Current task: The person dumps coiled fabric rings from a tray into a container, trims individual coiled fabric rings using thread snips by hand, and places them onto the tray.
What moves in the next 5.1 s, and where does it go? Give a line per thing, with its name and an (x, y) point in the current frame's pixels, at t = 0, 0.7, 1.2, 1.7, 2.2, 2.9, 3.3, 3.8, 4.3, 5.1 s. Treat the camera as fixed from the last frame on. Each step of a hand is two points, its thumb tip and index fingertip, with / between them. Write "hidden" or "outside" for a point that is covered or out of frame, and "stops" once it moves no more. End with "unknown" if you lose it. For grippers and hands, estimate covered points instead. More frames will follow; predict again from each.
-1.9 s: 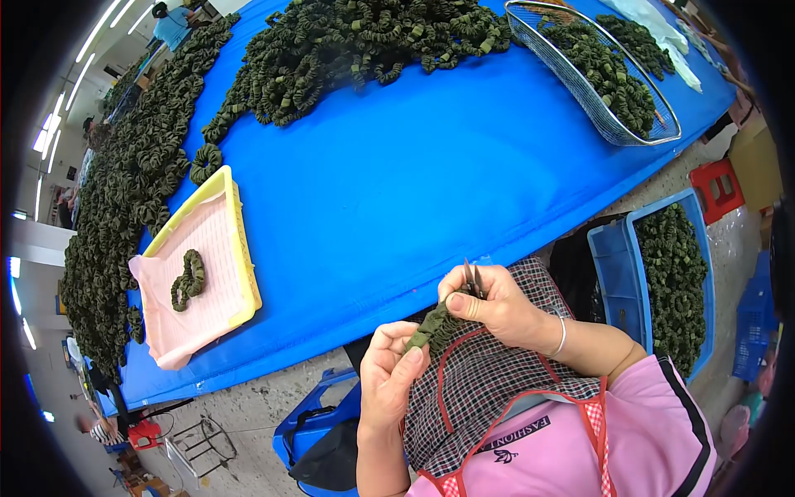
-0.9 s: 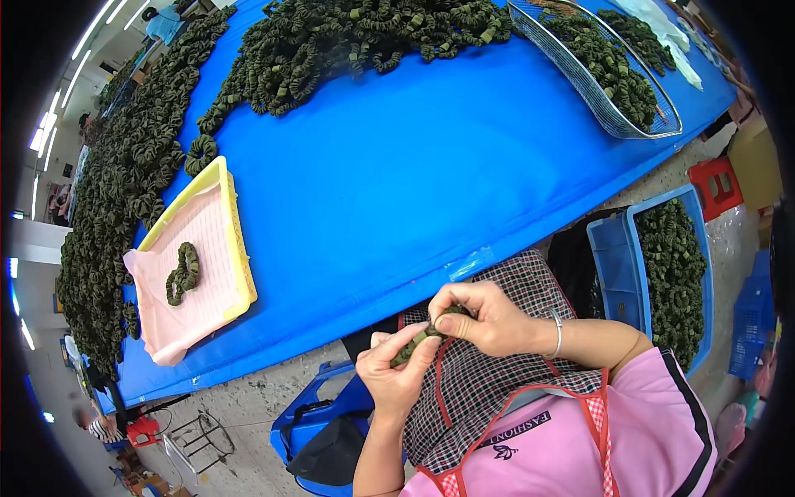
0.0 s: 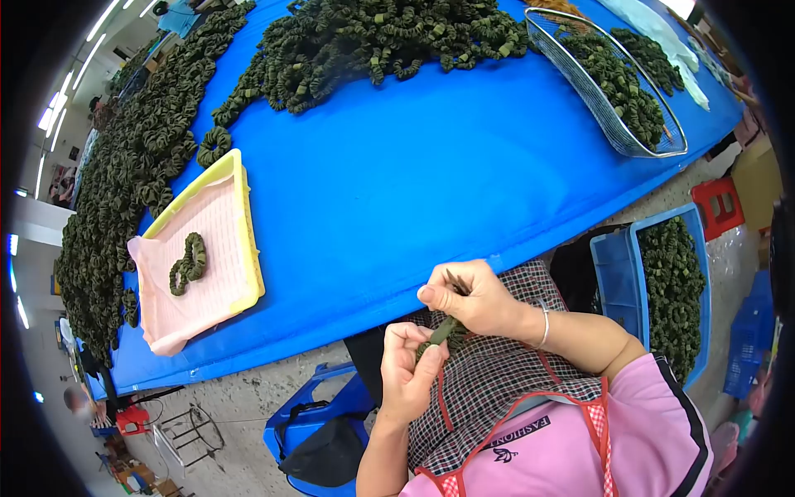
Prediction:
metal thread snips: (457, 285) (469, 289) (481, 280) (471, 341) (481, 344) (499, 333) (499, 331) (492, 331) (485, 332) (486, 319)
green coiled fabric ring: (441, 335) (449, 344) (451, 345) (444, 359) (444, 361) (466, 367) (467, 367) (451, 364) (451, 368) (458, 367)
left hand: (439, 347)/(425, 331) (455, 344)/(454, 340) (473, 332)/(464, 321) (440, 345)/(441, 338) (458, 352)/(456, 352) (447, 351)/(463, 358) (450, 352)/(466, 360) (453, 357)/(448, 352) (461, 364)/(452, 352) (470, 359)/(463, 355)
right hand: (422, 295)/(436, 309) (435, 283)/(452, 301) (447, 273)/(456, 287) (472, 348)/(475, 340) (483, 345)/(483, 339) (477, 346)/(485, 342) (476, 347)/(481, 342) (472, 356)/(473, 347) (466, 353)/(469, 354) (469, 345)/(474, 344)

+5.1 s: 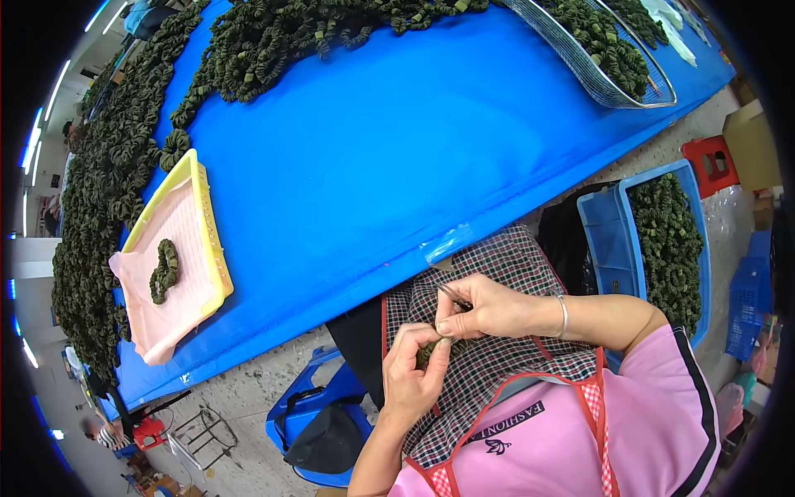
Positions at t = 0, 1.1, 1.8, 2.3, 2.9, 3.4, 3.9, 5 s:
metal thread snips: (456, 298) (469, 280) (466, 288) (452, 291) (421, 306) (430, 233) (436, 174) (453, 238)
green coiled fabric ring: (435, 349) (445, 342) (442, 340) (435, 323) (413, 324) (163, 278) (168, 263) (168, 263)
green coiled fabric ring: hidden hidden hidden hidden hidden hidden (260, 60) (399, 288)
left hand: (443, 342)/(436, 338) (429, 351)/(424, 348) (410, 348)/(417, 345) (416, 342)/(411, 332) (385, 343)/(390, 324) (152, 267)/(129, 271) (273, 70)/(258, 67) (368, 310)/(360, 284)
right hand: (438, 329)/(446, 326) (446, 314)/(459, 300) (438, 325)/(450, 302) (432, 328)/(439, 329) (402, 323)/(411, 323) (420, 152)/(400, 131) (430, 154)/(435, 145) (411, 268)/(405, 272)

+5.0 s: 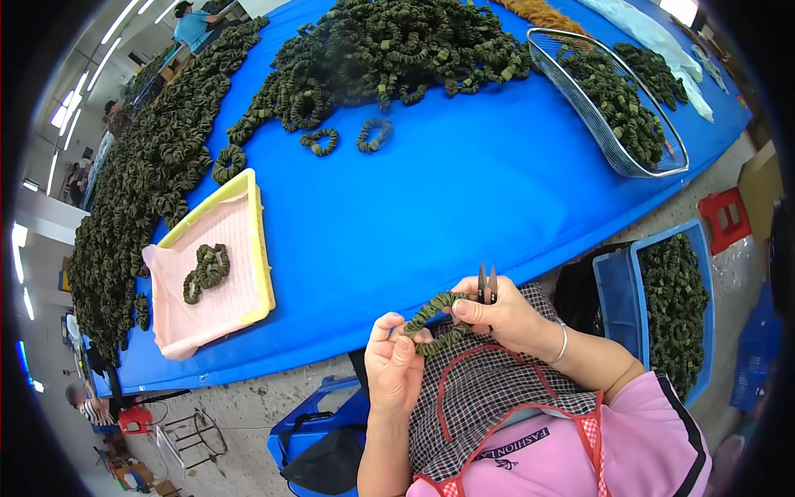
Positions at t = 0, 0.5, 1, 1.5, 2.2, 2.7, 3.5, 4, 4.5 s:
metal thread snips: (487, 287) (487, 319) (476, 328) (482, 326) (481, 319) (483, 319) (487, 319) (483, 337) (493, 340)
green coiled fabric ring: (439, 323) (453, 362) (443, 362) (446, 358) (452, 361) (452, 361) (461, 359) stops
left hand: (411, 338)/(405, 317) (440, 370)/(428, 344) (448, 375)/(424, 356) (450, 367)/(436, 349) (457, 363)/(443, 347) (457, 365)/(439, 352) (435, 347)/(447, 354) (457, 347)/(457, 347) (431, 356)/(443, 367)
right hand: (451, 308)/(444, 311) (456, 337)/(458, 343) (452, 351)/(452, 352) (456, 344)/(456, 347) (457, 329)/(467, 350) (462, 332)/(462, 351) (459, 325)/(462, 339) (456, 337)/(459, 340) (467, 354)/(462, 339)

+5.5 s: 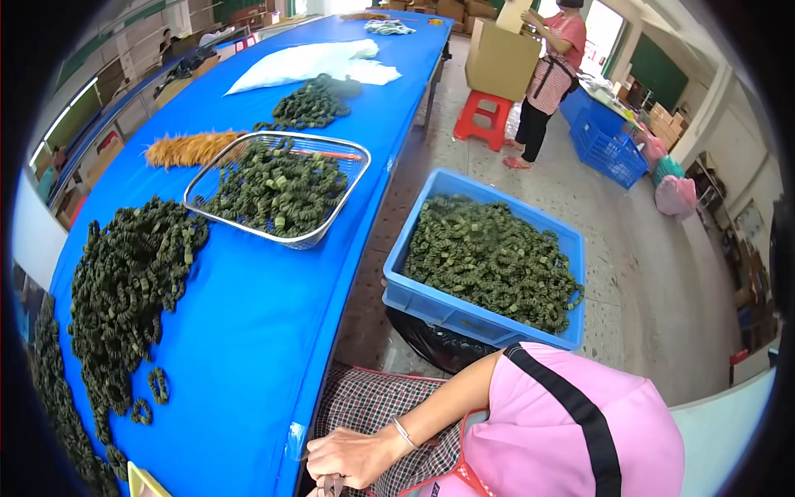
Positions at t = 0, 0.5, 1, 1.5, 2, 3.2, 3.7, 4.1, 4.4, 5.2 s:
metal thread snips: (333, 486) outside outside outside (307, 483) (292, 451) (297, 480) (281, 474) (269, 470) (256, 410)
green coiled fabric ring: hidden hidden outside outside (330, 485) (340, 480) (346, 491) (331, 485) outside outside
green coiled fabric ring: (158, 385) (158, 385) (158, 385) (158, 385) (158, 385) (158, 385) (158, 385) (158, 385) (158, 385) (201, 424)
left hand: (322, 491)/(324, 486) outside outside outside outside/(299, 495) outside outside outside outside (167, 428)/(169, 419)
right hand: (328, 484)/(331, 476) (349, 496)/(347, 490) outside/(340, 490) outside/(332, 493) (297, 496)/(297, 490) (283, 468)/(289, 472) (294, 490)/(297, 488) (303, 494)/(291, 485) (261, 471)/(250, 470) (245, 405)/(241, 399)

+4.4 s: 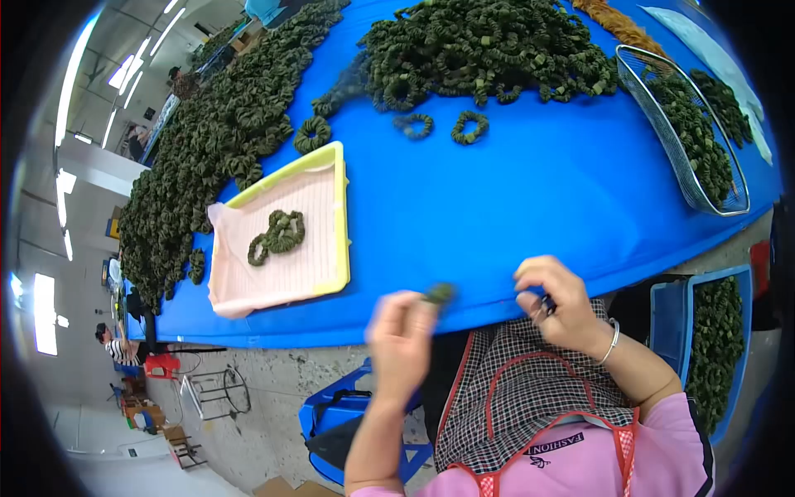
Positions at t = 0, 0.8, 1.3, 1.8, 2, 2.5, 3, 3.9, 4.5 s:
metal thread snips: (545, 303) (579, 250) (550, 298) (569, 317) (565, 324) (551, 333) (575, 309) (548, 348) (552, 324)
green coiled fabric ring: (436, 297) (286, 234) stops
green coiled fabric ring: (470, 128) (507, 197) (511, 322) (521, 352) (523, 360) (510, 370) (528, 357) (517, 339) (517, 363)
left hand: (416, 303)/(414, 298) (497, 165)/(496, 161) (507, 318)/(500, 305) (483, 355)/(489, 345) (504, 355)/(510, 341) (515, 353)/(517, 356) (499, 356)/(498, 364) (500, 351)/(494, 344) (501, 354)/(504, 343)
right hand: (529, 293)/(531, 284) (572, 236)/(579, 229) (525, 309)/(521, 309) (544, 322)/(545, 337) (540, 331)/(539, 344) (529, 338)/(534, 344) (548, 319)/(551, 315) (520, 348)/(522, 336) (522, 319)/(528, 332)

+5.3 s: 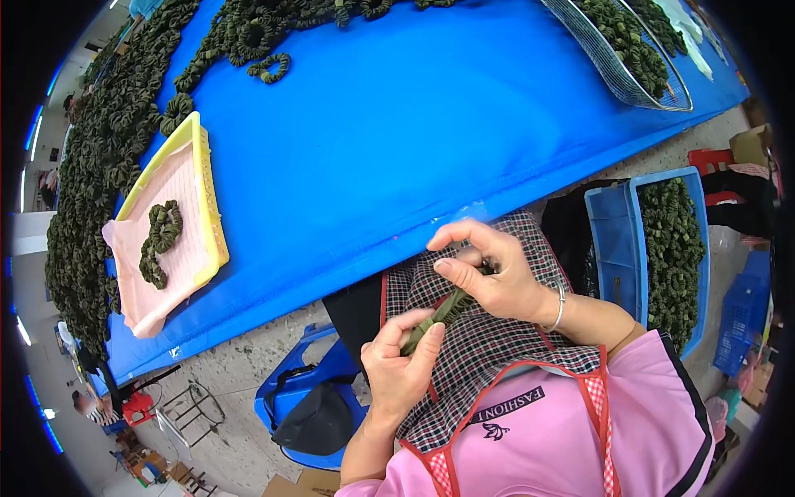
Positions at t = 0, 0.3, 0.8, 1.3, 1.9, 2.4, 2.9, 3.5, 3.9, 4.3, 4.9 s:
metal thread snips: (484, 267) (478, 306) (468, 296) (463, 303) (465, 287) (468, 305) (479, 346) (459, 333) (462, 324) (465, 315) (469, 301)
green coiled fabric ring: (439, 318) (428, 328) (432, 321) (432, 322) (434, 327) (441, 327) (441, 342) (424, 358) (421, 347) (428, 342) (431, 342)
left hand: (436, 324)/(426, 313) (427, 335)/(412, 320) (430, 327)/(419, 314) (427, 323)/(416, 318) (432, 323)/(425, 319) (442, 330)/(436, 320) (438, 349)/(444, 347) (413, 354)/(411, 342) (425, 344)/(427, 338) (412, 339)/(419, 342) (415, 346)/(424, 344)
right hand: (441, 268)/(436, 251) (442, 331)/(439, 315) (439, 307)/(441, 306) (441, 316)/(436, 316) (436, 308)/(436, 312) (446, 325)/(445, 316) (448, 347)/(444, 342) (437, 355)/(436, 347) (425, 334)/(442, 337) (429, 338)/(440, 335) (439, 318)/(462, 333)

